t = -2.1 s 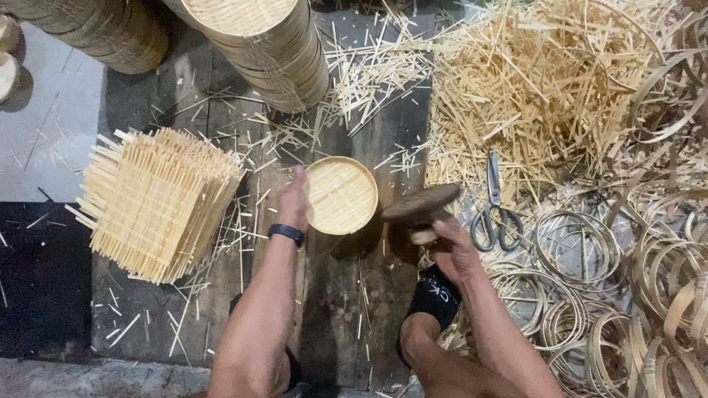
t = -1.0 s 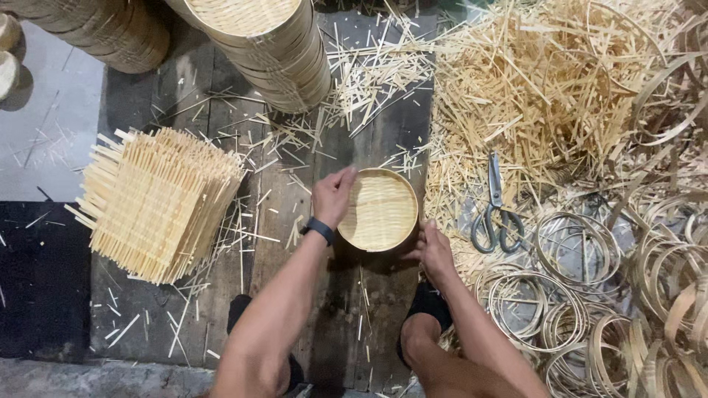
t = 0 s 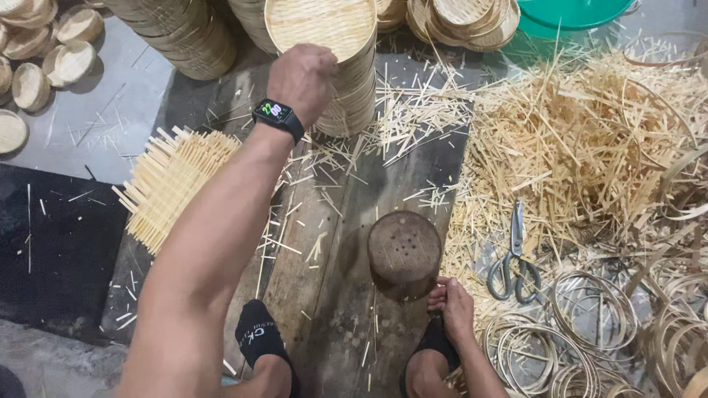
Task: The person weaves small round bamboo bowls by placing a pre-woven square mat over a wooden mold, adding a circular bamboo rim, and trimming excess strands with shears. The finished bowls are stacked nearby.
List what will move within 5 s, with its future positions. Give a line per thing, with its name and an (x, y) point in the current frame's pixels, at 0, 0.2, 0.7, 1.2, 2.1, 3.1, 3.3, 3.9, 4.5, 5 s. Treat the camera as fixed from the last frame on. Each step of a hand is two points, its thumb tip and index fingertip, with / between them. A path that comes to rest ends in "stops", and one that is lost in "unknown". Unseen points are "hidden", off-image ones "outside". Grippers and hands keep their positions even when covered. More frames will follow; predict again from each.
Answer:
round woven bamboo bowl: (321, 20) (327, 21) (346, 15) (314, 20) (342, 15) outside outside outside stops
tall stack of bamboo bowls: (341, 83) (341, 83) (341, 83) (341, 83) (345, 60) (295, 49) (265, 45) (269, 55) stops
square woven bamboo mat: hidden hidden hidden hidden hidden hidden hidden hidden (199, 181) (187, 203)
left hand: (323, 67)/(329, 74) (323, 66)/(331, 70) (338, 64)/(334, 28) outside (303, 10)/(315, 15) (236, 62)/(254, 68) (214, 57)/(240, 58) (229, 92)/(205, 69) (232, 208)/(223, 205) (233, 221)/(233, 211)
right hand: (454, 280)/(437, 280) (455, 282)/(437, 282) (463, 286)/(454, 283) (424, 99)/(459, 62) (405, 18)/outside (320, 55)/(313, 74) (300, 47)/(292, 65) (322, 60)/(320, 78) (587, 343)/(582, 340) (472, 309)/(468, 304)

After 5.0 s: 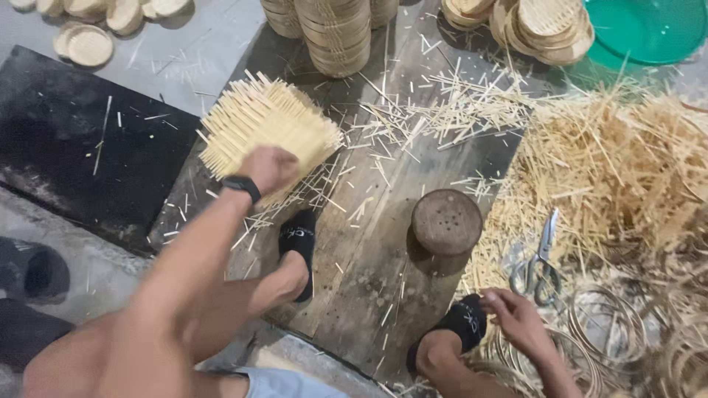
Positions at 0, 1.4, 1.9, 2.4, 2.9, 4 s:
square woven bamboo mat: (260, 142) (256, 134) (268, 136) (510, 184) (451, 223) (449, 232)
left hand: (297, 168)/(296, 160) (248, 162)/(234, 159) (276, 168)/(269, 156) (396, 213)/(418, 200) (394, 215)/(374, 192) (373, 199)/(350, 180)
right hand: (492, 296)/(486, 294) (454, 293)/(445, 296) (462, 290)/(452, 292) (481, 282)/(485, 267) (461, 248)/(467, 244) (564, 315)/(581, 319)

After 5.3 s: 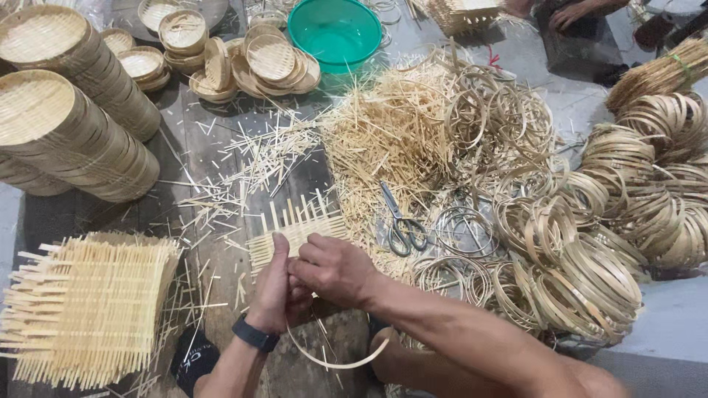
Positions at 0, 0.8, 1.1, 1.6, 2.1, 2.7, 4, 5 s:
square woven bamboo mat: (290, 238) (290, 238) (290, 238) (290, 238) (290, 238) (290, 238) (301, 253) (302, 253)
thin bamboo rim hoop: (335, 337) (294, 271) (295, 274) (292, 251) (298, 258) (302, 261) stops
left hand: (273, 235)/(284, 275) (244, 229)/(262, 243) (258, 234)/(264, 244) (247, 233)/(253, 237) (267, 268)/(261, 266) (271, 276)/(264, 268) (297, 233)/(296, 227) (288, 229)/(291, 229)
right hand: (298, 274)/(296, 263) (325, 214)/(315, 229) (325, 215)/(322, 237) (324, 231)/(325, 226) (327, 246)/(330, 240) (328, 245)/(331, 240) (314, 294)/(318, 298) (309, 296)/(311, 309)

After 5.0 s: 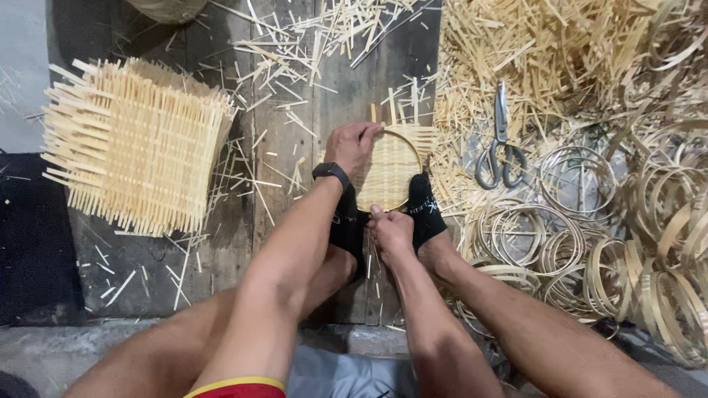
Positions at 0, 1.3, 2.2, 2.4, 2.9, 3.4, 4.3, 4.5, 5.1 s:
round wooden mold: hidden hidden (379, 173) (358, 177) (386, 157) (386, 163) (392, 169) (391, 169) (395, 174)
square woven bamboo mat: (387, 168) (365, 179) (385, 186) (367, 204) (416, 167) (410, 184) (390, 143) (381, 145) (398, 146)
thin bamboo rim hoop: (385, 171) (367, 177) hidden hidden hidden hidden hidden hidden hidden
metal shears: (500, 143) (500, 143) (500, 143) (484, 154) (494, 170) (430, 164) (444, 163) stops
left hand: (376, 127)/(378, 126) (335, 152)/(333, 162) (366, 199)/(381, 190) (329, 196)/(329, 180) (396, 189)/(373, 132) (408, 181)/(367, 140) (399, 198)/(396, 148) (413, 186)/(369, 155) (397, 201)/(394, 152)
right hand: (374, 208)/(373, 221) (337, 132)/(359, 136) (502, 195)/(507, 196) (476, 186)/(493, 178) (469, 192)/(486, 191) (446, 178)/(461, 171) (454, 175)/(466, 167) (452, 184)/(473, 173) (457, 168)/(469, 169)

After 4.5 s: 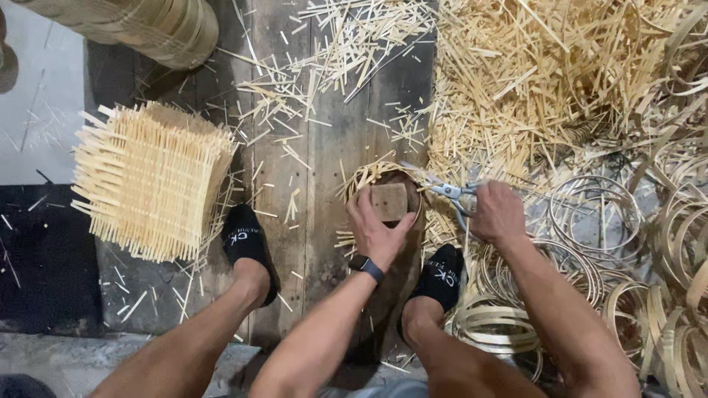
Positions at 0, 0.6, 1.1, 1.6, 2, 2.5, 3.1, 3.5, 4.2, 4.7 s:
round wooden mold: (387, 201) (392, 206) (391, 207) (388, 204) (386, 204) (385, 206) (396, 217) (395, 215) (398, 212) (392, 212)
square woven bamboo mat: (378, 177) (397, 177) (398, 179) (392, 172) hidden hidden hidden hidden hidden hidden
thin bamboo rim hoop: hidden hidden hidden hidden hidden (384, 206) (399, 214) (398, 215) (399, 216) (388, 217)
metal shears: (451, 192) (449, 192) (449, 193) (452, 193) (442, 191) (463, 187) (506, 171) stops
left hand: (411, 219)/(366, 186) (395, 233)/(392, 183) (394, 233)/(387, 180) (395, 228)/(385, 176) (391, 225)/(391, 176) (401, 232)/(400, 190) (400, 181)/(394, 174) (379, 167)/(374, 162) (364, 218)/(371, 215) (369, 219)/(369, 211)
right hand: (462, 213)/(485, 202) (466, 198)/(480, 198) (469, 204)/(482, 206) (469, 203)/(483, 198) (460, 201)/(477, 198) (467, 202)/(478, 193) (428, 205)/(432, 206) (433, 208)/(436, 211) (425, 231)/(427, 238) (419, 236)/(416, 239)

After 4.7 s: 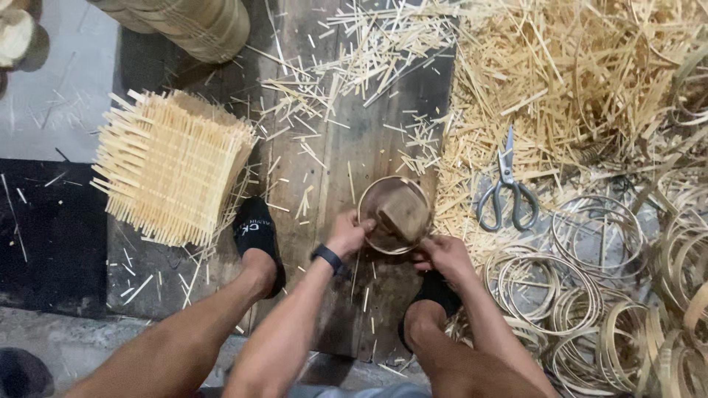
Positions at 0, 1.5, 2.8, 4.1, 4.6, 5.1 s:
round wooden mold: (396, 213) (457, 242) (391, 201) hidden hidden hidden
square woven bamboo mat: hidden (367, 117) (322, 33) stops
thin bamboo rim hoop: (394, 216) (367, 117) (322, 33) stops
square woven bamboo mat: hidden (172, 159) (164, 161) (399, 197) stops
thin bamboo rim hoop: hidden hidden hidden hidden (618, 235) (478, 237)
left hand: (374, 218)/(374, 212) (358, 157)/(365, 152) (228, 188)/(193, 157) (353, 203)/(347, 194) (321, 164)/(294, 146) (441, 173)/(452, 171)
right hand: (421, 238)/(418, 241) (475, 248)/(471, 229) (433, 216)/(428, 208) (448, 214)/(457, 203) (592, 247)/(592, 248) (514, 310)/(522, 275)

